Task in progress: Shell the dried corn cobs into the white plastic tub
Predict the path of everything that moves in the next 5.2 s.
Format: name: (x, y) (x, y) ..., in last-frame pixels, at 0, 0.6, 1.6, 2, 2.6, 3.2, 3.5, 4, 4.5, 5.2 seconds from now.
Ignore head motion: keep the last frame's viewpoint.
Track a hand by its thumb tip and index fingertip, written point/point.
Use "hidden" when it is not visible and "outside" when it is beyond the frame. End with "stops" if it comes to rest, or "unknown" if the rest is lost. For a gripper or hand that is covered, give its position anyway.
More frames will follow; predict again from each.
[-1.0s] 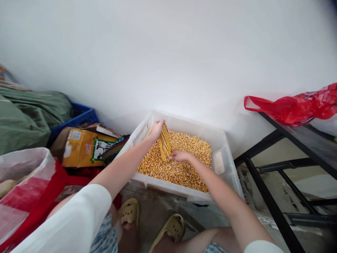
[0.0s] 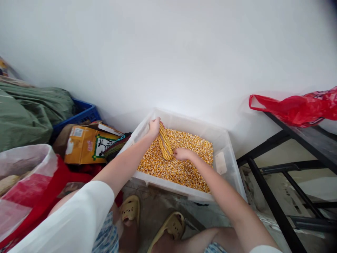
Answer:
right hand: (176, 157)/(176, 159) (172, 158)/(174, 162) (176, 157)/(176, 159) (176, 157)/(176, 160) (174, 158)/(174, 160) (172, 159)/(174, 163) (175, 158)/(176, 162) (174, 159)/(175, 161) (172, 163)/(172, 162) (174, 159)/(175, 161)

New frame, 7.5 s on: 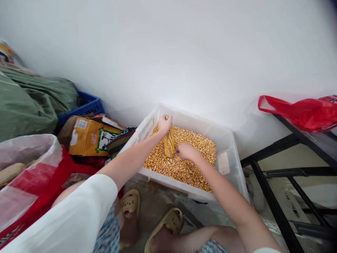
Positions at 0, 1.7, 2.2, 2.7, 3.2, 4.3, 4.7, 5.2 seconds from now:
dried yellow corn cob: (169, 139) (167, 138) (167, 139) (170, 139) (173, 138) (178, 142) (180, 146) (180, 145)
small green shelling tool: (177, 152) (179, 152) (181, 154) (184, 149) hidden (190, 146) stops
right hand: (177, 154)/(177, 153) (180, 156)/(182, 156) (183, 156)/(182, 156) (187, 154)/(181, 149) (186, 140)/(186, 143) (192, 129)/(189, 132) (196, 124)/(189, 122) (197, 123)/(188, 122)

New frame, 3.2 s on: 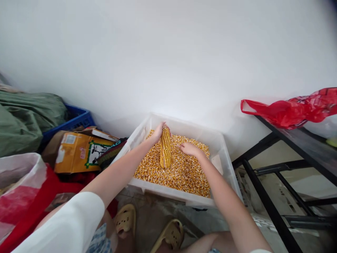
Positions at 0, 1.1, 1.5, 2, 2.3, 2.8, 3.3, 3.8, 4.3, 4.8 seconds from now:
dried yellow corn cob: (166, 146) (171, 150) (172, 153) stops
left hand: (165, 122)/(172, 128) (180, 133)/(180, 129) (184, 137)/(185, 130) (185, 138)/(184, 131) (185, 137)/(185, 131) (183, 136)/(185, 130) (186, 142)/(187, 132) (185, 147)/(187, 134) (183, 147)/(187, 132) (184, 149)/(185, 133)
right hand: (179, 147)/(180, 149) (183, 135)/(181, 138) (186, 130)/(180, 128) (187, 129)/(179, 129) (188, 129)/(178, 128) (187, 130)/(180, 127) (186, 131)/(180, 128) (183, 134)/(180, 129) (182, 135)/(180, 129) (180, 136)/(179, 130)

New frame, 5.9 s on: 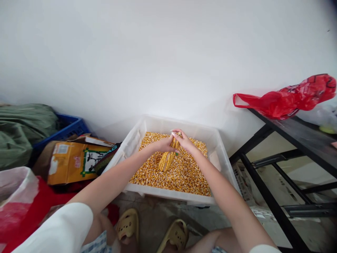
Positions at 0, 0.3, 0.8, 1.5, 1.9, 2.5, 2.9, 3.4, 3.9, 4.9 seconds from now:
dried yellow corn cob: (169, 153) (169, 154) (169, 154) (170, 154) (171, 154) (172, 156) (177, 149) (187, 137) (186, 139) (187, 143)
left hand: (178, 153)/(176, 134) (177, 153)/(178, 137) (176, 156)/(174, 134) (173, 159)/(174, 135) (173, 159)/(176, 136) (173, 162)/(177, 142) (179, 152)/(180, 138) (180, 147)/(184, 137) (176, 145)/(181, 138) (185, 146)/(185, 143)
right hand: (175, 135)/(173, 132) (175, 135)/(173, 132) (175, 136)/(174, 133) (177, 135)/(176, 134) (179, 135)/(178, 135) (181, 134)/(180, 137) (191, 126)/(189, 132) (204, 121)/(199, 125) (204, 123)/(199, 126) (205, 126)/(203, 129)

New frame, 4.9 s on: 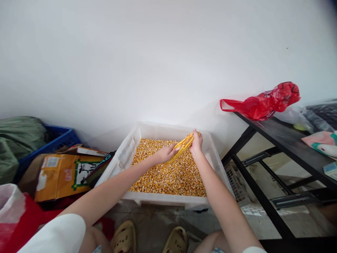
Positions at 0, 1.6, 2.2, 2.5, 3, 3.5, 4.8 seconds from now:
dried yellow corn cob: (181, 148) (155, 145) (161, 156) (160, 157) stops
left hand: (179, 150)/(179, 147) (147, 123)/(158, 128) (164, 132)/(172, 138) (162, 132)/(170, 139) (163, 133)/(171, 139) (165, 134)/(171, 139) (167, 138)/(171, 136)
right hand: (197, 130)/(195, 133) (171, 136)/(165, 138) (164, 142)/(165, 135) (165, 142)/(165, 136) (166, 142)/(168, 136) (168, 139)/(168, 136) (171, 138)/(168, 134)

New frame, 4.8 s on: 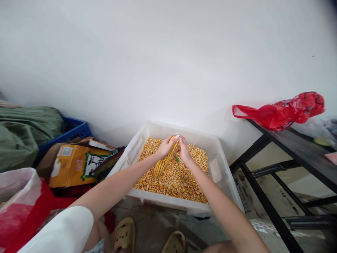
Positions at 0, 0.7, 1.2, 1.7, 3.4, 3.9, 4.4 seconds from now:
dried yellow corn cob: (167, 157) (167, 158) (167, 157) (165, 151) (165, 147) (163, 145) (165, 147)
left hand: (177, 139)/(180, 137) (176, 137)/(180, 139) (174, 135)/(177, 137) (167, 130)/(171, 134) (158, 126)/(168, 130) unknown
right hand: (181, 140)/(178, 135) (180, 140)/(177, 136) (178, 141)/(178, 134) (174, 142)/(171, 137) (170, 146)/(170, 138) (167, 147)/(164, 146) (169, 147)/(165, 150)

